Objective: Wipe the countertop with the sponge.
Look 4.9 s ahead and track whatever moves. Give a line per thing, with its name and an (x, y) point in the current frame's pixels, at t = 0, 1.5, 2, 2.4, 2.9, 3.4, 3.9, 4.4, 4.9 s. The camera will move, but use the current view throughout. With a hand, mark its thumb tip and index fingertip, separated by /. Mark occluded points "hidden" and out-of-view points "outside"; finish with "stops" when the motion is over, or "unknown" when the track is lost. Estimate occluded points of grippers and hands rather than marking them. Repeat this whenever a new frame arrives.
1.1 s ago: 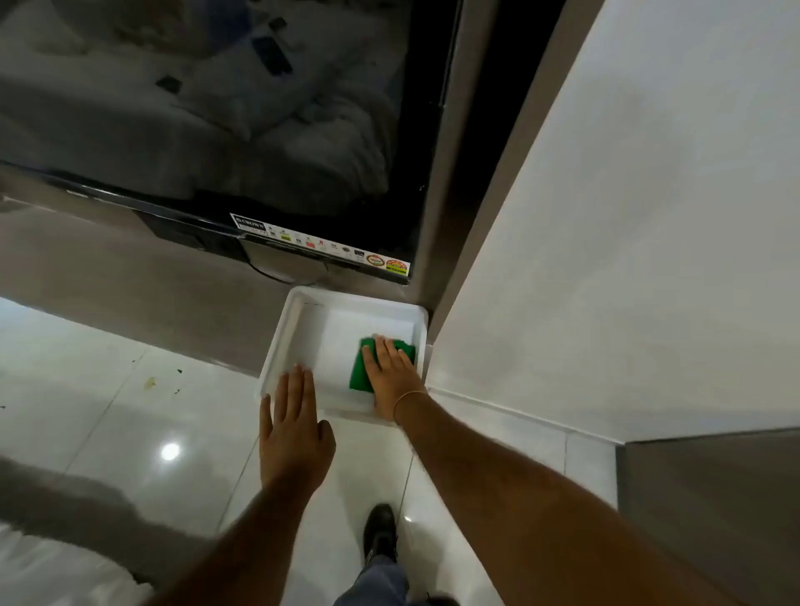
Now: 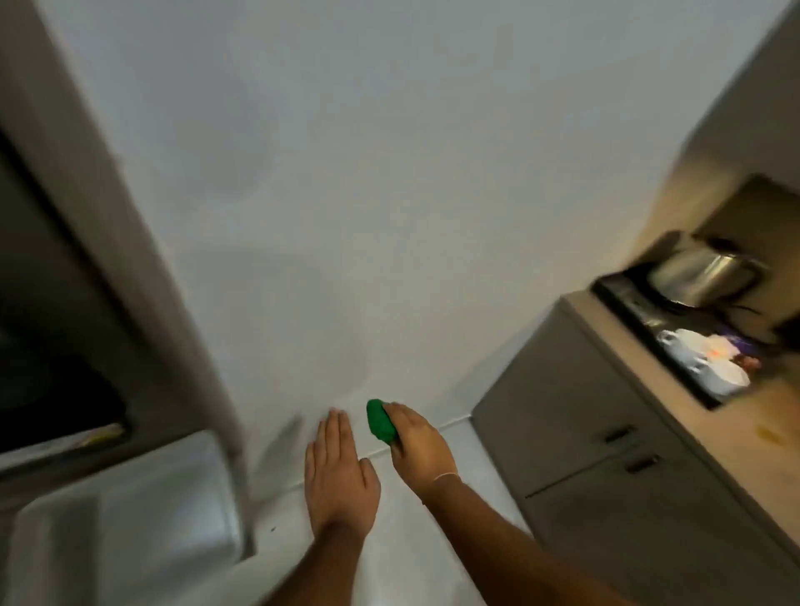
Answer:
green sponge: (381, 421) outside outside outside outside (747, 440) (797, 411) outside outside
left hand: (360, 452)/(335, 408) (719, 456)/(741, 420) (696, 454)/(728, 420) (695, 454)/(727, 419) (691, 455)/(726, 419) (717, 455)/(718, 403) (698, 461)/(714, 407) (698, 460)/(714, 406) (702, 465)/(714, 407)
right hand: (394, 434)/(384, 404) outside outside outside outside (721, 440)/(736, 428) (778, 410)/(796, 402) outside outside

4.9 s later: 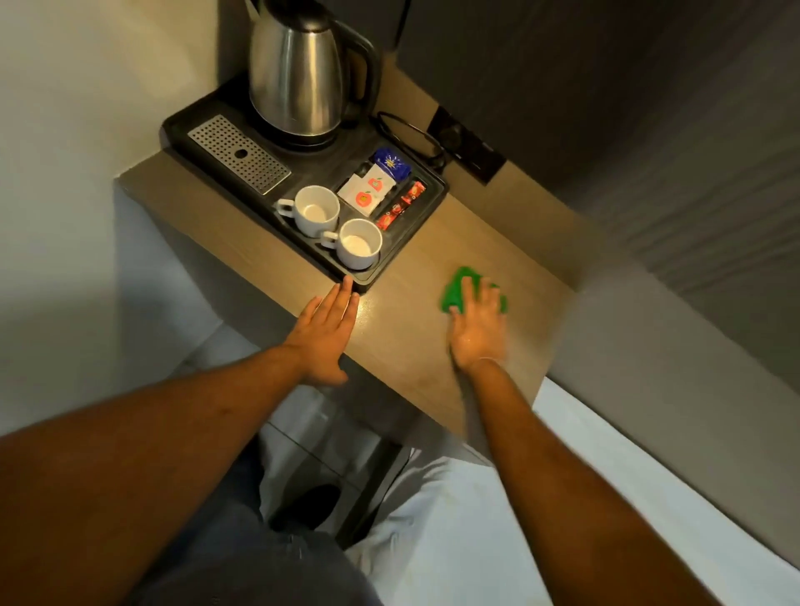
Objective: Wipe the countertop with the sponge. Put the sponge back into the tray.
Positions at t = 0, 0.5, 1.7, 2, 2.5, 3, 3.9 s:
green sponge: (472, 294) (440, 381) (458, 410) (450, 409) (437, 344) (141, 376) outside
left hand: (346, 375)/(354, 290) (342, 379)/(354, 292) (337, 382)/(355, 291) (339, 383)/(355, 290) (354, 379)/(369, 303) (46, 444)/outside outside
right hand: (458, 309)/(474, 280) (413, 403)/(435, 370) (403, 430)/(457, 395) (430, 448)/(447, 398) (428, 353)/(443, 331) (139, 393)/(138, 367) outside

